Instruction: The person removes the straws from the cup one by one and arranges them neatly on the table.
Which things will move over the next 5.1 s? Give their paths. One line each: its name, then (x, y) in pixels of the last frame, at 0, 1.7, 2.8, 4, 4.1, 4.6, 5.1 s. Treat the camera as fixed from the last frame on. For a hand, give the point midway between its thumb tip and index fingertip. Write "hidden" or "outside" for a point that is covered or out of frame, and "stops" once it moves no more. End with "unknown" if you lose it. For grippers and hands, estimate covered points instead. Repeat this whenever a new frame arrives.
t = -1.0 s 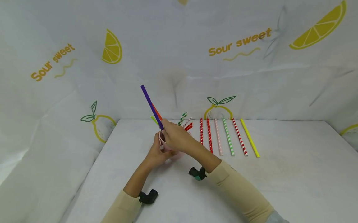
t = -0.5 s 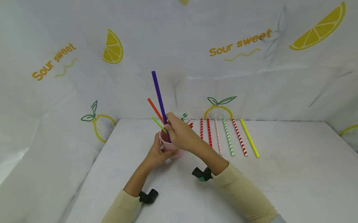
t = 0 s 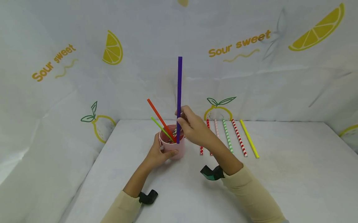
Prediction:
purple straw: (179, 100) (247, 134) hidden (263, 148) stops
right hand: (180, 118) (252, 144) unknown

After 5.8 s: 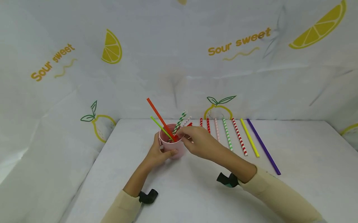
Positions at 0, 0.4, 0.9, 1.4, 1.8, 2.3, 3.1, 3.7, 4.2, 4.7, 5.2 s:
orange straw: (162, 120) (162, 120) (160, 125) (160, 124) (159, 121) (159, 116) (168, 105) (177, 96) (192, 101) (219, 108) (249, 116)
right hand: (184, 139) (171, 133) (170, 135) (170, 135) (169, 134) (170, 130) (174, 121) (179, 115) (195, 118) (223, 123) (254, 126)

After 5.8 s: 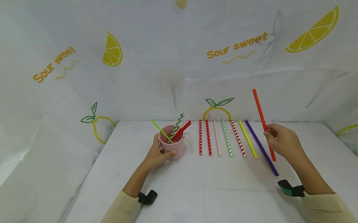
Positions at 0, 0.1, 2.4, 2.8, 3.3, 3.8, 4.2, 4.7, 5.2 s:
orange straw: (264, 125) (266, 126) (275, 149) stops
plain red straw: (178, 134) (178, 134) (178, 134) (178, 134) (178, 134) (178, 134) (178, 134) (178, 133) (183, 128)
right hand: (270, 132) (272, 133) (283, 153) (273, 145) (230, 138) (195, 135) (186, 133) (186, 132) (192, 124)

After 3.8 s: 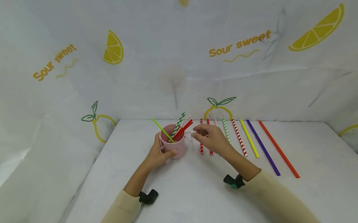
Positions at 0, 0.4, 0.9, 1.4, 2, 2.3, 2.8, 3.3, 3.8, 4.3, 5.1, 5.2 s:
plain red straw: (180, 133) (180, 133) (180, 133) (184, 128) (197, 119) (198, 133) (204, 165) (205, 180) (209, 186) (206, 188) stops
right hand: (197, 134) (188, 132) (187, 131) (194, 123) (208, 113) (209, 125) (209, 153) (208, 165) (208, 169) (205, 173) (201, 153) (199, 145)

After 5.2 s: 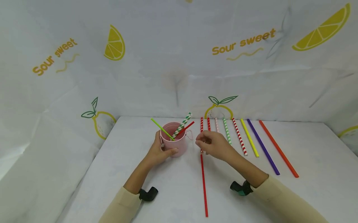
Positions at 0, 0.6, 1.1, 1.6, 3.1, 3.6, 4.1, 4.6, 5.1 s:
plain red straw: (181, 132) (181, 132) (182, 132) (190, 125) (218, 173) (218, 189) stops
right hand: (200, 144) (189, 130) (191, 129) (200, 120) (215, 152) (216, 173) (215, 172) (215, 166) (208, 148)

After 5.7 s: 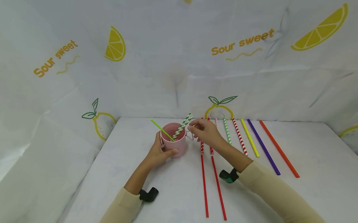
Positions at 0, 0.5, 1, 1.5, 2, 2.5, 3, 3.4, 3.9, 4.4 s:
dark green and white striped straw: (179, 129) (180, 129) (180, 129) (184, 126) (196, 121) (210, 134) (226, 158) (231, 175) (234, 189) (232, 191)
right hand: (193, 128) (189, 127) (188, 128) (194, 125) (209, 117) (219, 121) (224, 137) (224, 155) (227, 171) (227, 173)

